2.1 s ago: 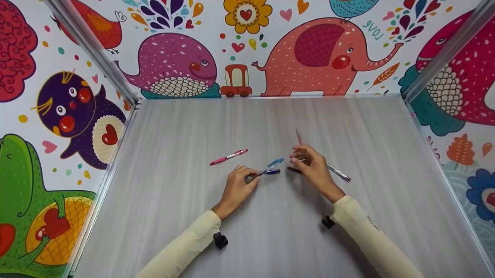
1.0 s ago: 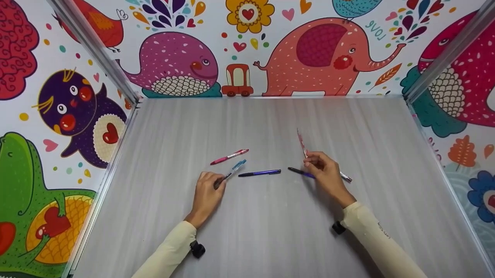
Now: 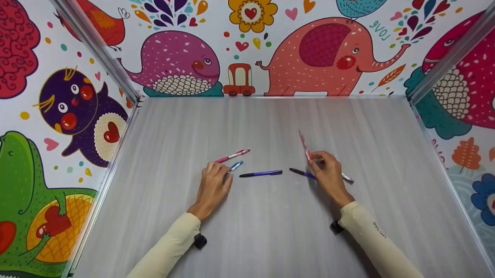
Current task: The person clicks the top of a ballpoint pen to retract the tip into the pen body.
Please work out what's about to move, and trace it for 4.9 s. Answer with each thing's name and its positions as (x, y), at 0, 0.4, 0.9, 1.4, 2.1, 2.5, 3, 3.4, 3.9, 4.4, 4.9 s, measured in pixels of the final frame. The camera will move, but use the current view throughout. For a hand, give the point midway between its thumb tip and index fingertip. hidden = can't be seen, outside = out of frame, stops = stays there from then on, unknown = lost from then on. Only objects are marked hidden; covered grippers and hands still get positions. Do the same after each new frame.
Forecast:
pink clear pen: (305, 146) (305, 146) (305, 146) (305, 146) (306, 147) (306, 148) (306, 149) (305, 151) (302, 152) (299, 156) (296, 158)
left hand: (231, 177) (251, 171) (267, 165) (275, 161) (291, 151) (299, 144) (301, 142) (298, 143) (294, 146) (288, 149) (285, 154)

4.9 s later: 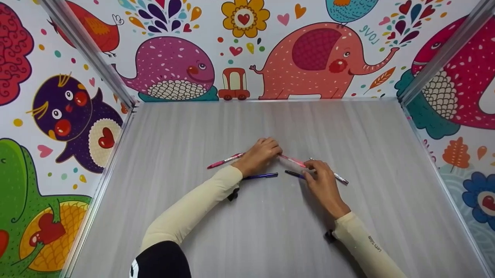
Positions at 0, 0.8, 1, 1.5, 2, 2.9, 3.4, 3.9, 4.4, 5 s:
pink clear pen: (291, 160) (294, 162) (296, 163) (298, 164) (293, 167) (287, 170) stops
left hand: (280, 157) (284, 169) (286, 172) (289, 179) (290, 186) (289, 190) (289, 191) (289, 191) (288, 192) (282, 189)
right hand: (303, 172) (307, 163) (308, 161) (306, 158) (296, 161) (286, 167) (286, 168) (287, 168) (287, 168) (294, 170)

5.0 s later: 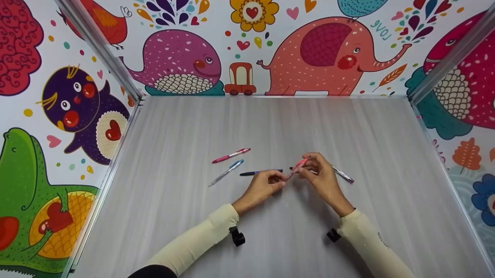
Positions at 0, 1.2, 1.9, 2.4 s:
pink clear pen: (295, 169) (285, 161) (281, 151) (277, 149)
left hand: (287, 185) (275, 166) (271, 155) (270, 153)
right hand: (299, 167) (296, 166) (293, 156) (291, 153)

